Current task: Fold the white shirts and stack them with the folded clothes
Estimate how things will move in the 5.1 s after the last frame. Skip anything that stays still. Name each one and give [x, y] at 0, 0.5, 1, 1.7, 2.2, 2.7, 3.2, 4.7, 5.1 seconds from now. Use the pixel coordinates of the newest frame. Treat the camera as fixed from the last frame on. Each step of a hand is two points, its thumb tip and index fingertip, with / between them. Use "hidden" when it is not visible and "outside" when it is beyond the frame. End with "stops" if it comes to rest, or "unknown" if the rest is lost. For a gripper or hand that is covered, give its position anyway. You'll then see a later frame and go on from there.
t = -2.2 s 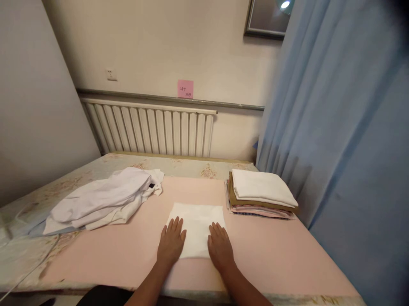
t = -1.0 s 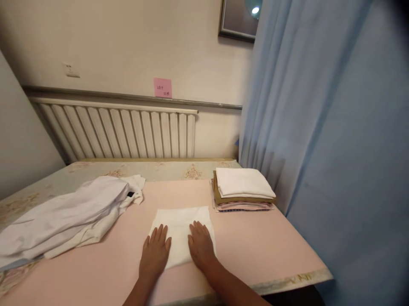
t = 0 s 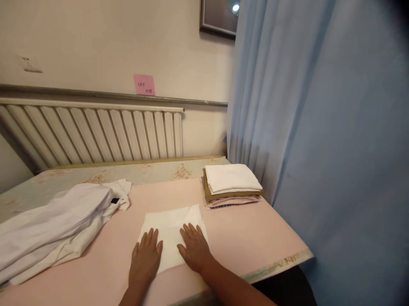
left hand: [160, 243]/[157, 231] [167, 236]/[165, 225] [185, 238]/[184, 225] [166, 236]/[164, 225] [158, 242]/[155, 230] [152, 249]/[150, 236] [158, 239]/[155, 228] [176, 240]/[176, 228] [175, 240]/[176, 228]
right hand: [180, 246]/[181, 229] [192, 242]/[190, 229] [192, 243]/[189, 231] [192, 242]/[191, 230] [192, 242]/[191, 230] [192, 242]/[191, 231] [193, 242]/[191, 230] [196, 242]/[192, 233] [199, 241]/[195, 232]

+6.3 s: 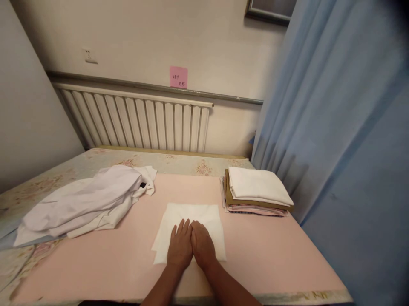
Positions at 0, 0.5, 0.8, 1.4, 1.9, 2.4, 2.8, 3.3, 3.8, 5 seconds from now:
left hand: [191, 235]/[194, 223] [185, 234]/[186, 222] [183, 235]/[184, 221] [176, 235]/[176, 222] [199, 230]/[200, 218] [200, 234]/[201, 223] [194, 235]/[195, 223] unknown
right hand: [194, 232]/[191, 223] [195, 236]/[194, 225] [199, 236]/[199, 224] [208, 236]/[206, 224] [208, 236]/[206, 224] [208, 236]/[206, 224] [208, 236]/[206, 225] [208, 237]/[207, 226] [209, 237]/[207, 226] [181, 235]/[180, 223]

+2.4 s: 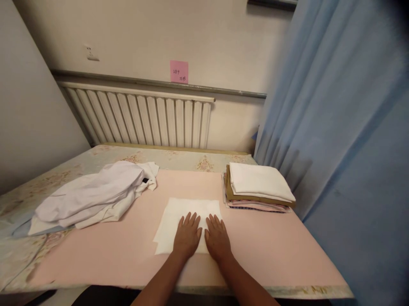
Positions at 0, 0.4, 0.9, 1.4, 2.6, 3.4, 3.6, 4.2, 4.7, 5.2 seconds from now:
right hand: [208, 230]/[206, 219] [207, 230]/[206, 219] [208, 230]/[206, 220] [208, 231]/[206, 220] [181, 228]/[180, 217] [190, 230]/[191, 218] [194, 229]/[195, 217] [208, 229]/[207, 218] [209, 230]/[207, 218] unknown

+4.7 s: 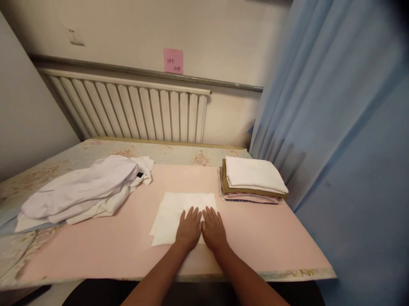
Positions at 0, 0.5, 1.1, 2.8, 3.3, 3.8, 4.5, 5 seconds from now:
folded cream-white shirt: [187, 217] [187, 217] [187, 217] [195, 199] [249, 159] [256, 163] [248, 169] [253, 173]
left hand: [201, 221]/[203, 212] [192, 220]/[193, 209] [172, 219]/[169, 208] [176, 192]/[180, 187] [232, 158]/[232, 150] [243, 159]/[242, 151] [238, 169]/[237, 163] [233, 172]/[231, 167]

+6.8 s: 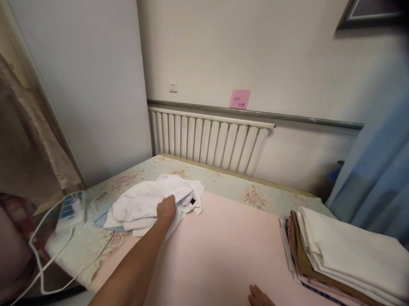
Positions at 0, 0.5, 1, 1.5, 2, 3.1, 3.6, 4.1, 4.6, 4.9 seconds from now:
crumpled white shirt: [153, 201] [153, 204] [171, 219] [196, 247] [199, 245] [232, 303] [234, 305] outside [229, 299] [226, 283]
left hand: [170, 202]/[173, 202] [178, 207]/[182, 204] [204, 231]/[209, 228] outside/[253, 288] [212, 293]/[214, 284] [198, 284]/[192, 262] [192, 290]/[191, 283] [188, 295]/[190, 284] outside/[192, 297] outside

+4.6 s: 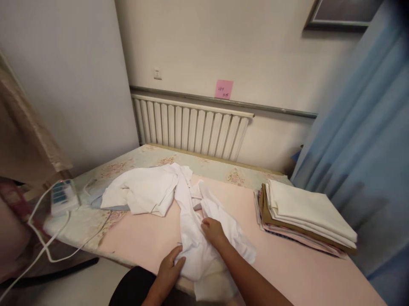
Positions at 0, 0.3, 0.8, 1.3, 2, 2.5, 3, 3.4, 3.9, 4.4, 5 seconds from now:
crumpled white shirt: [211, 239] [210, 231] [219, 242] [223, 254] [220, 253] [217, 241] [212, 241] [210, 239] [214, 237] [214, 238] [213, 244]
left hand: [184, 256]/[184, 247] [186, 258]/[191, 254] [187, 263]/[192, 257] [186, 278]/[192, 269] [187, 275]/[192, 266] [186, 265]/[189, 262] [187, 268]/[187, 253] [185, 261]/[189, 256] [205, 249]/[207, 249] [183, 256]/[184, 253] [196, 260]/[195, 258]
right hand: [204, 224]/[201, 224] [186, 222]/[187, 219] [245, 239]/[239, 230] [254, 259]/[246, 257] [247, 258]/[245, 258] [223, 197]/[220, 197] [239, 221]/[237, 217] [240, 257]/[241, 242] [220, 252]/[212, 249] [201, 270]/[201, 250] [222, 224]/[221, 229]

